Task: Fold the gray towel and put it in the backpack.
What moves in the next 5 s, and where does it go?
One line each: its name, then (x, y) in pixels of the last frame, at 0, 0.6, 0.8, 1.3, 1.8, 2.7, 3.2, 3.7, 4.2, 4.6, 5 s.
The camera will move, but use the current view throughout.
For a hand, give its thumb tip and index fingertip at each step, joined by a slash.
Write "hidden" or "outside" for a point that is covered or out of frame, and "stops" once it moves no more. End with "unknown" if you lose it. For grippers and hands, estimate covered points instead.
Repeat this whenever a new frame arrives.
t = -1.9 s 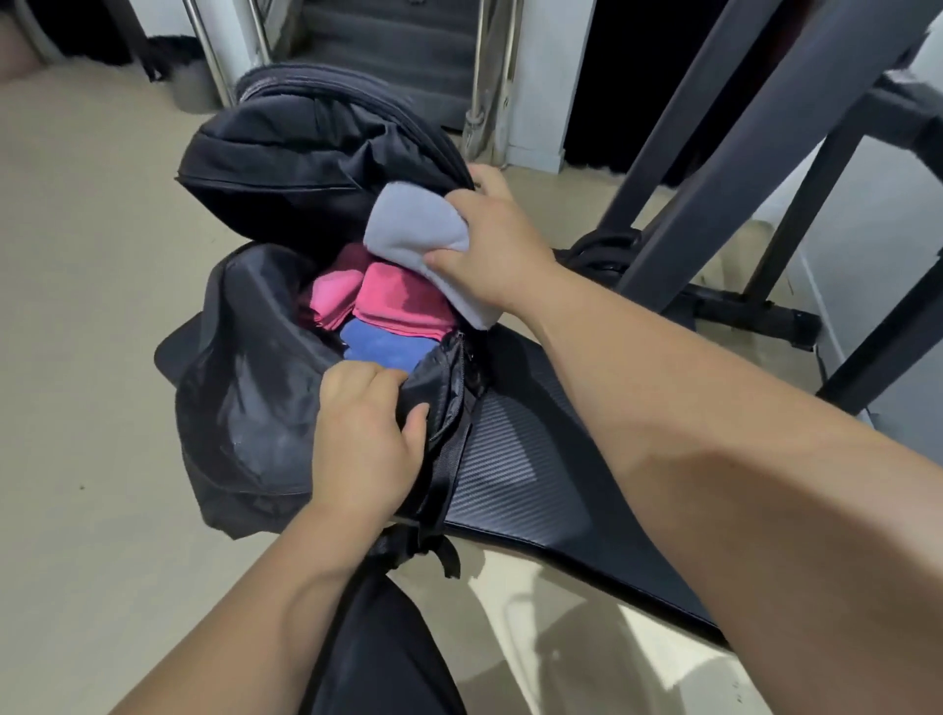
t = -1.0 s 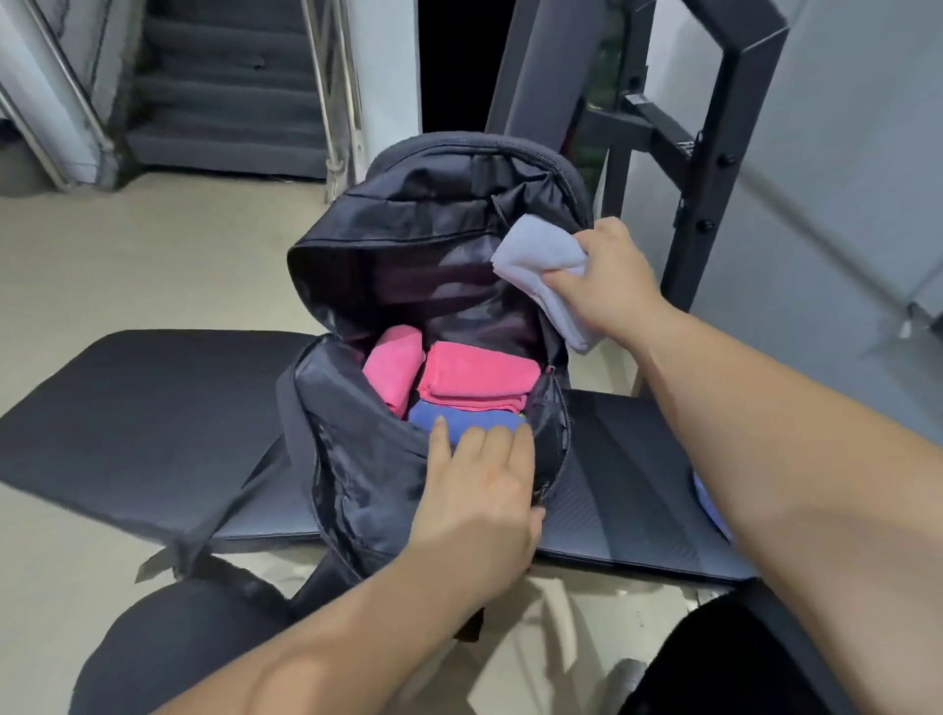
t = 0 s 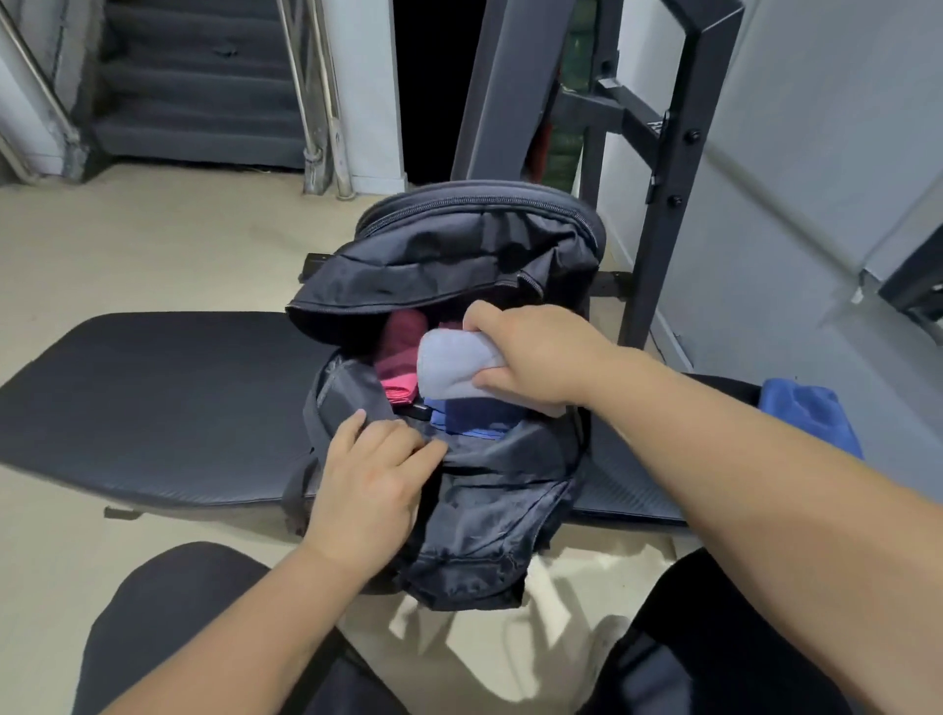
black backpack: (454, 383) (456, 383) (455, 385) (451, 390) (445, 393) (439, 383) (425, 372) (316, 348) (185, 325) (161, 327) (231, 333)
gray towel: (464, 366) (444, 405) (432, 405) (456, 416) (457, 417) (178, 336) stops
left hand: (397, 468)/(427, 442) (417, 478)/(433, 440) (395, 483)/(432, 448) (393, 467)/(428, 447) (393, 465)/(429, 445) (473, 487)/(471, 437) (458, 453)/(491, 417) (298, 414)/(328, 377) (149, 402)/(188, 373) (248, 384)/(258, 353) (487, 426)/(475, 395)
right hand: (477, 374)/(479, 330) (444, 423)/(424, 373) (445, 437)/(415, 429) (489, 445)/(463, 438) (464, 477)/(484, 447) (554, 411)/(555, 379) (516, 346)/(531, 317) (368, 317)/(394, 289) (242, 306)/(274, 280) (303, 303)/(325, 287) (531, 385)/(552, 371)

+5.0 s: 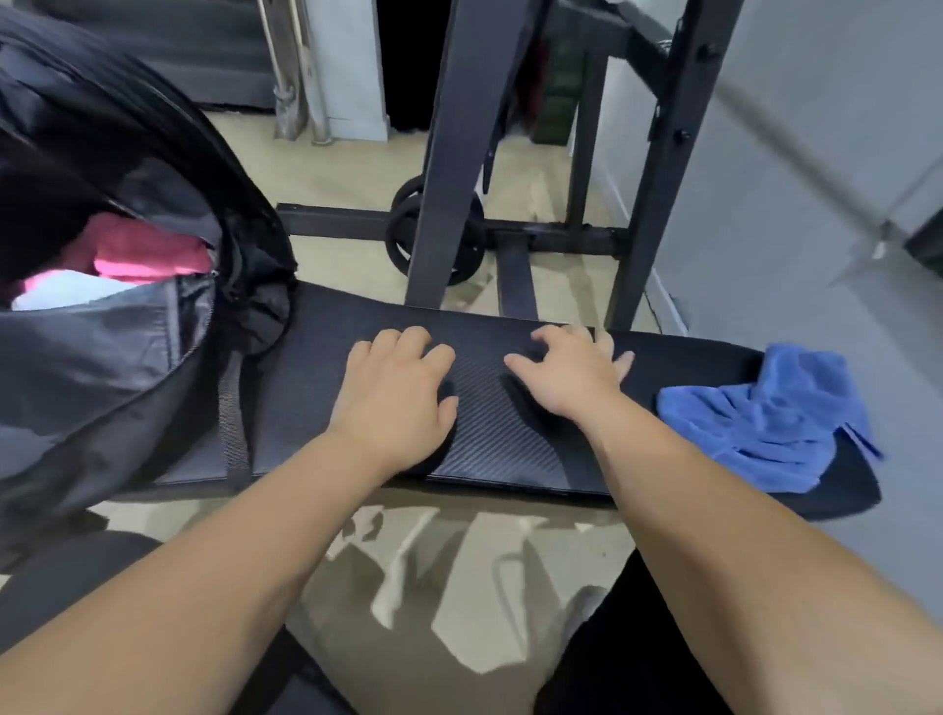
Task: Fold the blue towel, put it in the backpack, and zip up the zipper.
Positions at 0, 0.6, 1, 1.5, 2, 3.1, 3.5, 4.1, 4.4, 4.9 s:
blue towel: (769, 417) (715, 411) (651, 431) (562, 472) (535, 489) (467, 533) (505, 482) (516, 430) (508, 415) (489, 404)
left hand: (454, 397)/(441, 361) (584, 474)/(568, 403) (530, 445)/(486, 460) (414, 453)/(409, 383) (445, 453)/(445, 452) (364, 406)/(338, 428) (381, 386)/(362, 396) (424, 325)/(403, 329) (430, 296)/(410, 302) (599, 387)/(572, 343)
right hand: (508, 350)/(533, 334) (583, 400)/(565, 372) (571, 420)/(586, 382) (553, 444)/(562, 430) (511, 485)/(506, 428) (577, 493)/(603, 494) (607, 406)/(629, 426) (590, 341)/(613, 350) (591, 322)/(614, 331) (624, 343)/(644, 334)

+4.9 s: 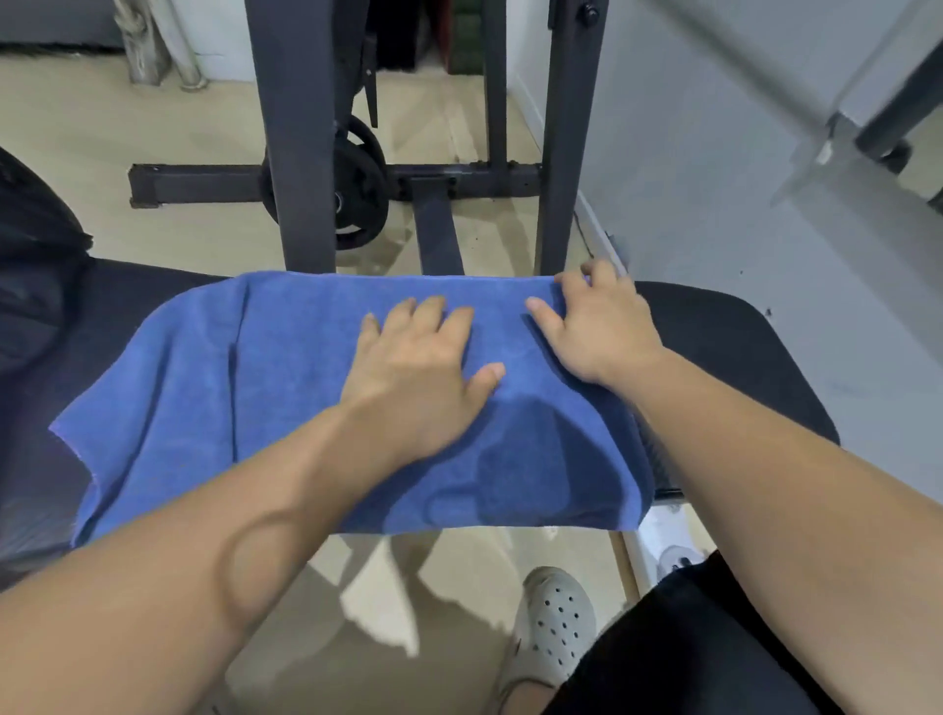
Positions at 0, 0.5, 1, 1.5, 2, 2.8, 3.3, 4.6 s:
blue towel: (361, 401) (364, 400) (381, 408) (404, 409) (381, 411) (431, 404) (321, 412) (426, 385)
left hand: (498, 362)/(464, 306) (569, 422)/(516, 330) (482, 385)/(433, 302) (147, 432)/(39, 486) (140, 363)/(157, 287) (213, 458)/(192, 472) outside (474, 427)/(471, 441)
right hand: (535, 297)/(563, 283) (537, 332)/(569, 283) (524, 318)/(552, 261) (245, 423)/(267, 360) (218, 303)/(210, 301) (323, 313)/(344, 280) (163, 222)/(173, 236) (453, 266)/(462, 234)

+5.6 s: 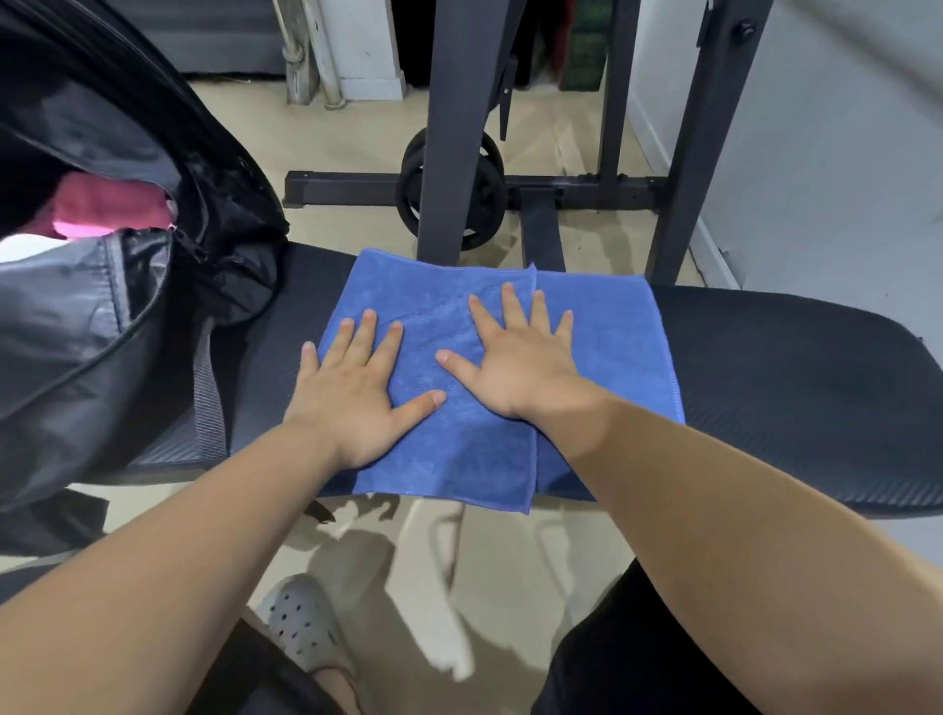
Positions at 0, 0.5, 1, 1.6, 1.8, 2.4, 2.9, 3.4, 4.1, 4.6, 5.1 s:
blue towel: (494, 376) (453, 382) (448, 380) (443, 376) (459, 359) (494, 378) (500, 381) (507, 386) (503, 396) (499, 399) (505, 347)
left hand: (441, 389)/(395, 320) (437, 375)/(405, 355) (515, 468)/(480, 448) (462, 443)/(449, 442) (476, 402)/(465, 402) (642, 466)/(634, 466) (653, 469)/(654, 477) (539, 360)/(522, 338) (448, 279)/(430, 261) (427, 268)/(423, 270) (421, 208)/(423, 209)
right hand: (440, 351)/(474, 295) (500, 333)/(526, 293) (477, 329)/(487, 300) (454, 314)/(468, 271) (481, 268)/(493, 231) (597, 315)/(604, 279) (606, 319)/(620, 295) (549, 330)/(568, 284) (567, 283)/(573, 260) (578, 281)/(561, 258) (609, 221)/(601, 220)

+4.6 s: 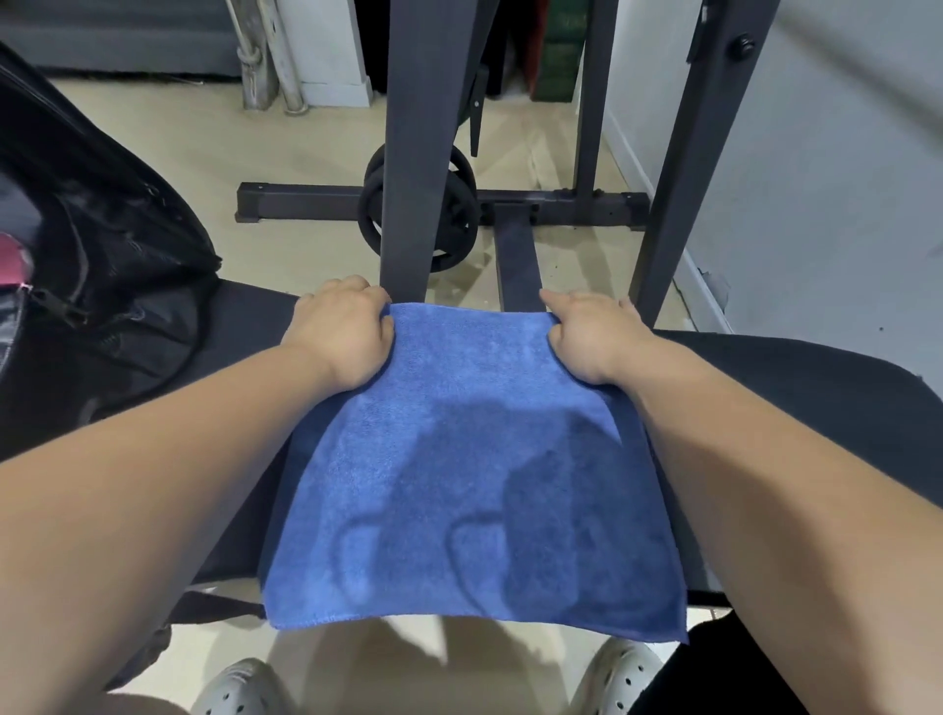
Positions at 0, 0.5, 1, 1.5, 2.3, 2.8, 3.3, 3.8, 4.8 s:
blue towel: (474, 464) (480, 407) (478, 458) (478, 475) (465, 486) (469, 471) (476, 472) (478, 474) (585, 466)
left hand: (386, 313)/(383, 313) (376, 245)/(379, 245) (322, 409)/(333, 405) (294, 527)/(325, 526) (392, 457)/(370, 387) (438, 499)/(383, 397) (350, 439)/(307, 448) (337, 442)/(339, 430) (658, 434)/(626, 376)
right hand: (562, 326)/(542, 296) (597, 260)/(589, 259) (614, 396)/(603, 393) (663, 517)/(627, 513) (513, 479)/(528, 394) (497, 482)/(527, 386) (418, 470)/(473, 378) (423, 463)/(475, 373) (669, 386)/(651, 385)

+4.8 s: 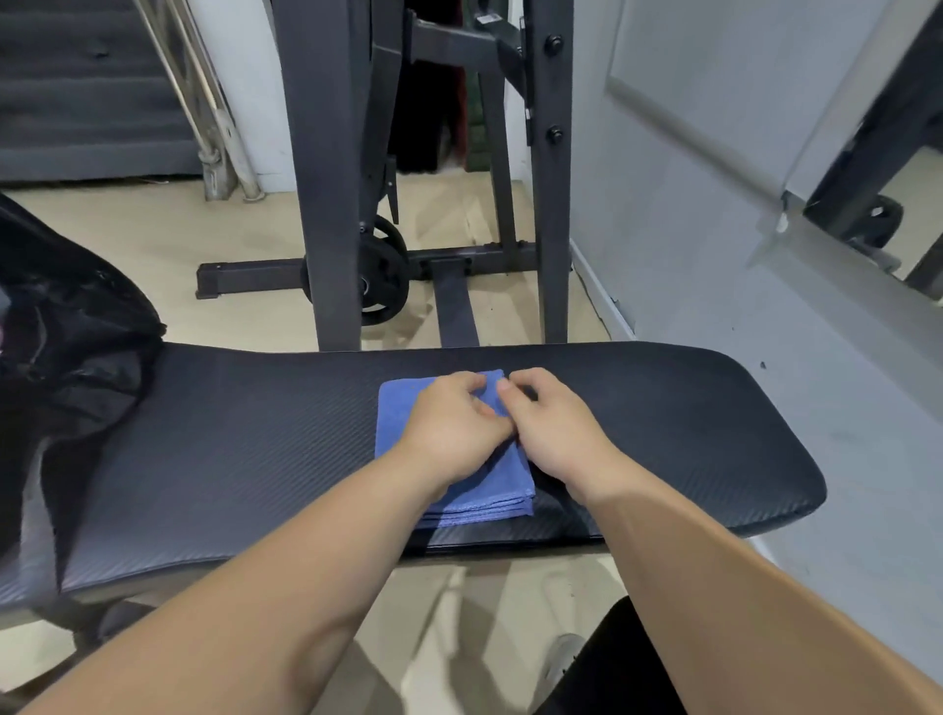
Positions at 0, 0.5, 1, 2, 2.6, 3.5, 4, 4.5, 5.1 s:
blue towel: (454, 450) (454, 447) (450, 454) (398, 495) (364, 425) (351, 465) (350, 467) (336, 467) (325, 450)
left hand: (501, 416)/(484, 377) (490, 456)/(443, 389) (463, 472)/(415, 395) (355, 505)/(333, 464) (304, 414)/(302, 393) (366, 526)/(336, 425) (357, 521)/(332, 425) (319, 504)/(315, 430) outside
right hand: (504, 378)/(503, 381) (510, 422)/(512, 419) (473, 421)/(473, 392) (420, 485)/(411, 395) (401, 417)/(389, 366) (371, 460)/(406, 449) (375, 462)/(372, 401) (359, 459)/(347, 397) (287, 483)/(283, 410)

